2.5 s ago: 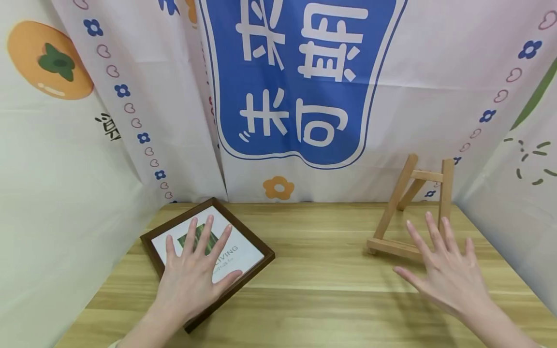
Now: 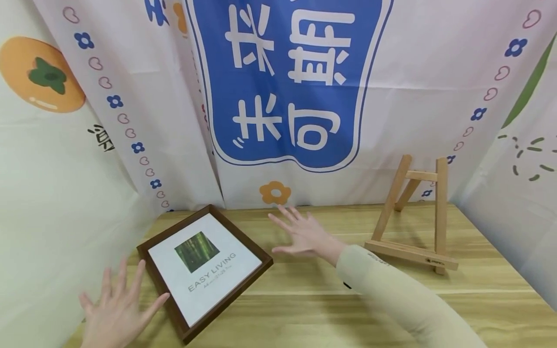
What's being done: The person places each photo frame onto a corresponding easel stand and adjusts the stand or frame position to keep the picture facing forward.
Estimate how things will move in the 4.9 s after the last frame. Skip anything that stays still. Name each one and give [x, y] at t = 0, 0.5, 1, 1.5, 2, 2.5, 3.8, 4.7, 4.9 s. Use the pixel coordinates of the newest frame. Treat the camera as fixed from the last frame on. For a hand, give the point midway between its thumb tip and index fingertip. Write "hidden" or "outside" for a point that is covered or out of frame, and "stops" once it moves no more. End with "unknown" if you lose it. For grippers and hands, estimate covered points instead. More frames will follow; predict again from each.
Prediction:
brown wooden photo frame: [205, 267] [205, 267] [205, 267] [207, 264] [206, 264] [207, 265] [205, 247] [281, 206] [306, 198]
left hand: [148, 275] [144, 276] [149, 277] [154, 282] [158, 286] [158, 286] [154, 279] [227, 230] [248, 221]
right hand: [264, 231] [250, 236] [244, 240] [241, 241] [244, 245] [246, 246] [259, 230] [338, 222] [362, 223]

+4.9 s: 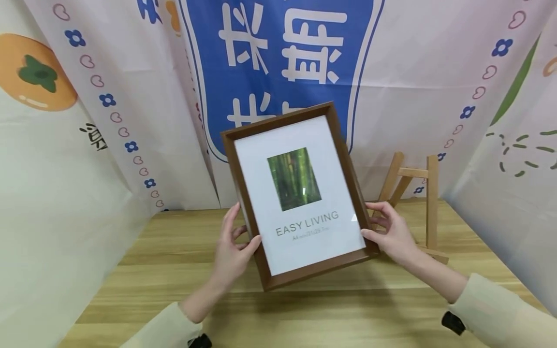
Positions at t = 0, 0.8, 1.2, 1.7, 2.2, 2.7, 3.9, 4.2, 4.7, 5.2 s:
brown wooden photo frame: [300, 195] [373, 173] [401, 163] [416, 165] [418, 175] stops
left hand: [243, 219] [306, 196] [330, 179] [347, 177] [350, 182] [351, 183] [352, 185] [350, 193] [351, 225] [352, 225]
right hand: [355, 219] [425, 217] [446, 212] [458, 211] [457, 216] [458, 218] [460, 217] [460, 222] [453, 246] [450, 246]

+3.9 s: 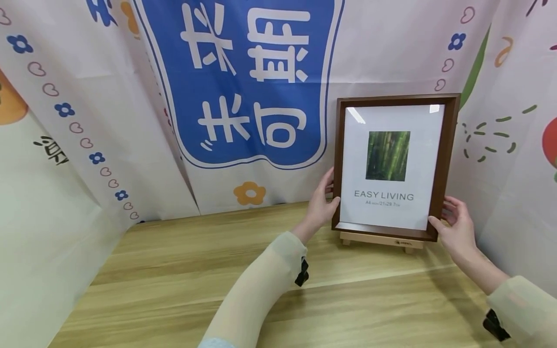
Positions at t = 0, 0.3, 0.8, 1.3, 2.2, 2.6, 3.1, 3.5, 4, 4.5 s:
brown wooden photo frame: [392, 168] [392, 169] [392, 168] [392, 168] [358, 170] [338, 171] [310, 174] [292, 175] stops
small wooden easel stand: [386, 200] [386, 200] [386, 200] [386, 200] [355, 204] [336, 204] [310, 207] [295, 208] stops
left hand: [328, 182] [327, 190] [329, 221] [330, 221] [303, 226] [287, 228] [264, 234] [250, 237] stops
right hand: [430, 205] [430, 210] [425, 233] [422, 234] [392, 233] [373, 230] [349, 229] [334, 228] stops

